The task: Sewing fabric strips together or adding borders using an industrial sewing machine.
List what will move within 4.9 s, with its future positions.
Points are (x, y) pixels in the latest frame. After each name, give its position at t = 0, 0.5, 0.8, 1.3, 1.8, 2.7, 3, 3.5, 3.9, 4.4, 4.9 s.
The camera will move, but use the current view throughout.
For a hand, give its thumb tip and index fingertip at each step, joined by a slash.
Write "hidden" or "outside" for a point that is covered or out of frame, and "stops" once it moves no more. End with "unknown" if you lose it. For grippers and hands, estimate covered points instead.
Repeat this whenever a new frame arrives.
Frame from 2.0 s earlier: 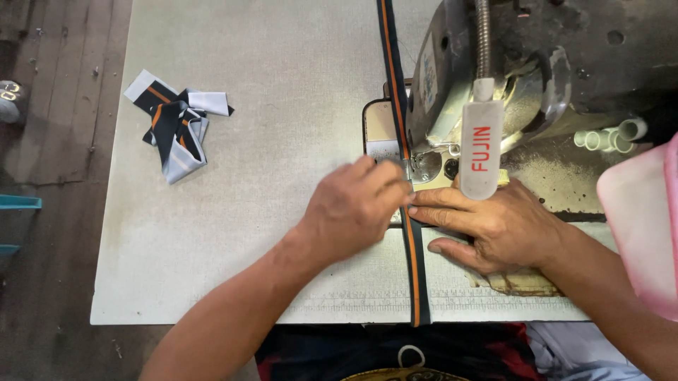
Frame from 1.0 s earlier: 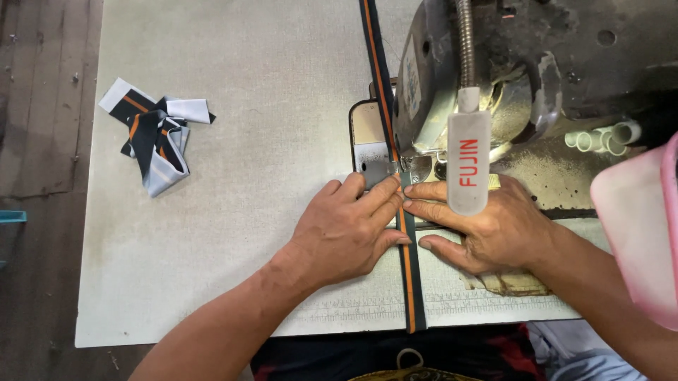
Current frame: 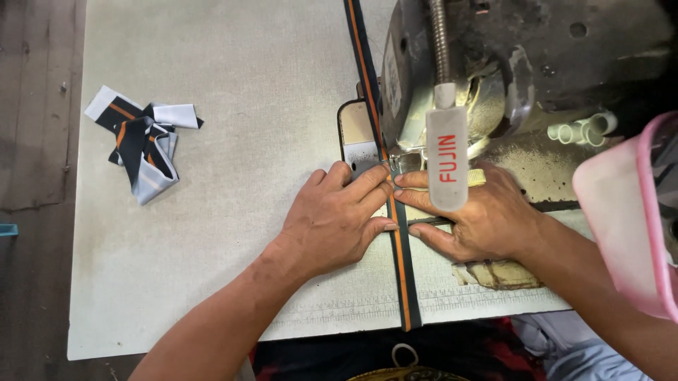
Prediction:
long black fabric strip with orange stripe: (392, 196) (393, 196) (393, 194) (393, 197) (392, 212) (402, 253) (401, 252) (399, 249) (398, 243) (399, 226) (397, 207)
left hand: (398, 222)/(388, 187) (398, 219)/(389, 183) (392, 207)/(388, 173) (377, 200)/(383, 167) (369, 246)/(379, 222) (403, 263)/(399, 232) (403, 267)/(397, 232) (408, 270)/(397, 233) (405, 273)/(394, 231) (405, 270)/(397, 230) (400, 238)/(392, 195)
right hand: (414, 228)/(399, 192) (415, 230)/(398, 189) (414, 231)/(394, 186) outside (403, 341)/(401, 336) outside outside (420, 375)/(423, 378) (408, 378)/(423, 369) (407, 342)/(404, 307) (400, 309)/(399, 270)

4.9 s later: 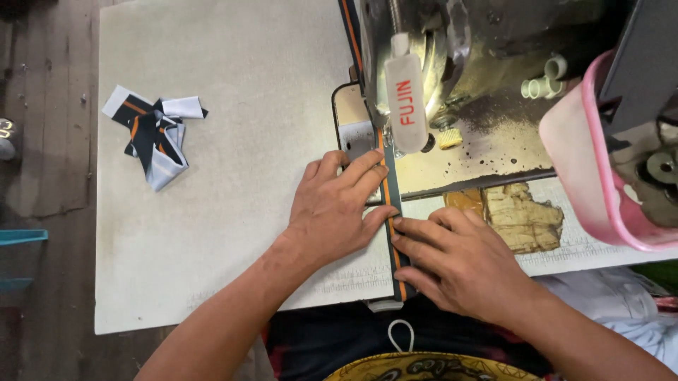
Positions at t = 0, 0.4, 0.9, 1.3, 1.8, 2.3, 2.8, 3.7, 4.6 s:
long black fabric strip with orange stripe: (389, 180) (384, 161) (387, 164) (394, 185) (402, 218) (399, 221) (398, 216) (395, 203) (390, 176)
left hand: (394, 210)/(384, 168) (387, 173)/(377, 136) (381, 142)/(370, 115) (345, 189)/(352, 170) (356, 220)/(363, 200) (387, 220)/(393, 192) (402, 231)/(393, 193) (401, 233)/(392, 195) (397, 221)/(385, 179)
right hand: (393, 273)/(391, 238) (386, 236)/(386, 203) (387, 207)/(389, 179) (428, 343)/(417, 316) (428, 368)/(451, 368) (418, 374)/(457, 380) (413, 351)/(448, 360) (409, 301)/(405, 270) (402, 294)/(398, 258)

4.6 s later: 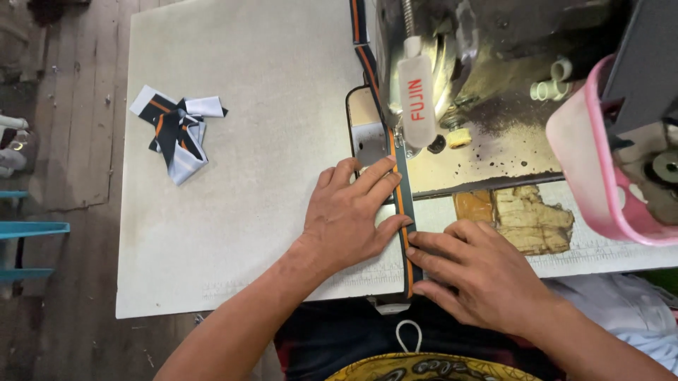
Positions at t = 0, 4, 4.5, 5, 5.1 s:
long black fabric strip with orange stripe: (400, 175) (409, 185) stops
left hand: (407, 218)/(396, 177) (366, 160)/(365, 129) (381, 169)/(383, 150) (359, 162)/(362, 143) (358, 164)/(360, 145)

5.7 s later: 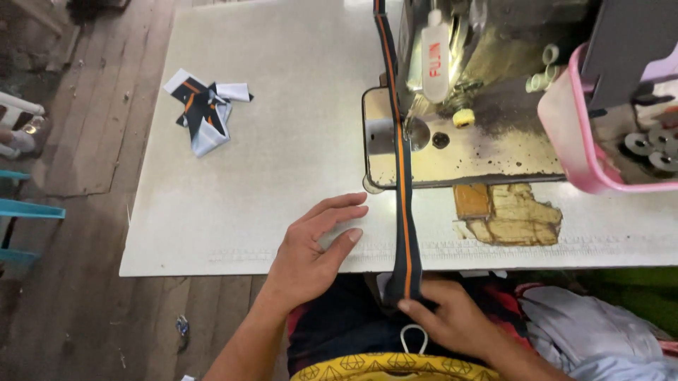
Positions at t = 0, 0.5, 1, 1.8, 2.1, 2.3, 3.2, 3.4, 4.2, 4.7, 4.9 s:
long black fabric strip with orange stripe: (403, 164) (409, 191) (411, 195) (407, 174) (406, 163) (405, 160) (405, 152) (405, 150) (405, 150) (405, 167) (406, 167)
left hand: (357, 231)/(368, 209) (395, 197)/(405, 175) (414, 204)/(409, 175) (413, 213)/(408, 179) (412, 212)/(408, 178) (411, 212)/(408, 178) (409, 185)/(404, 152) (408, 169)/(403, 138) (391, 152)/(394, 123) (356, 243)/(363, 225) (374, 229)/(385, 211)
right hand: (404, 305)/(400, 297) (412, 345)/(443, 349) (413, 340)/(441, 347) (426, 299)/(426, 277) (413, 277)/(411, 237) (415, 278)/(412, 237) (410, 256)/(409, 206) (411, 241)/(411, 192) (450, 303)/(422, 282) (406, 294)/(403, 302) (407, 304)/(427, 315)

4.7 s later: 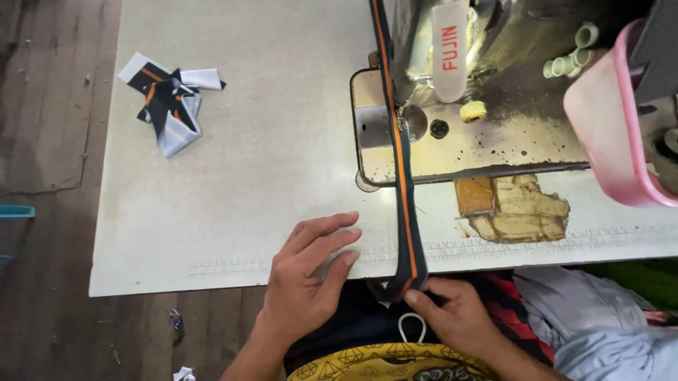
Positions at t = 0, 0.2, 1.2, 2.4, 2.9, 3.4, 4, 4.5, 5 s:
long black fabric strip with orange stripe: (403, 159) (407, 164) (407, 172) (416, 174) (413, 178) (427, 174) (412, 164) (410, 154) (407, 146)
left hand: (354, 255)/(360, 233) (375, 239)/(385, 217) (392, 243)/(414, 226) (418, 288)/(423, 277) (418, 289)/(420, 278) (428, 287)/(439, 280) (396, 189)/(410, 178) (418, 204)/(409, 170) (414, 183)/(401, 153)
right hand: (407, 295)/(403, 303) (411, 314)/(433, 324) (412, 322)/(433, 323) (442, 283)/(468, 258) (476, 330)/(529, 325) (442, 266)/(425, 244) (426, 266)/(415, 258) (431, 271)/(413, 261) (424, 242)/(414, 239)

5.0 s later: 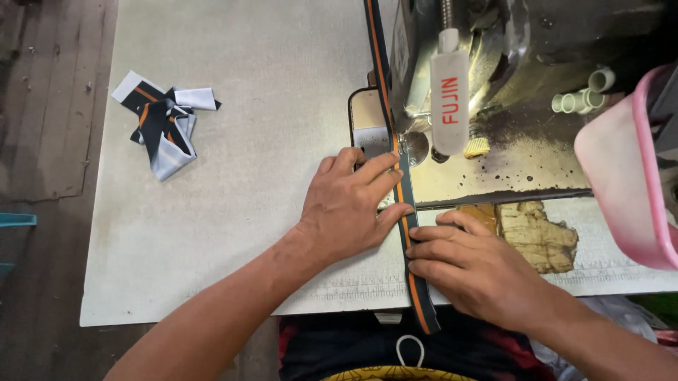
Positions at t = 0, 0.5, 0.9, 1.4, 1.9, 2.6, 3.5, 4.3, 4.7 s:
long black fabric strip with orange stripe: (402, 175) (395, 162) (393, 142) (399, 174) (402, 181) (406, 187) stops
left hand: (410, 209)/(396, 177) (402, 167)/(393, 137) (393, 151)/(392, 119) (370, 234)/(380, 219) (387, 258)/(399, 244) (407, 287)/(412, 278) (412, 284)/(411, 280) stops
right hand: (420, 274)/(409, 269) (416, 220)/(406, 223) (412, 212)/(402, 211) (452, 287)/(445, 270) (421, 321)/(433, 289) (420, 316)/(424, 286) (423, 310)/(425, 287) stops

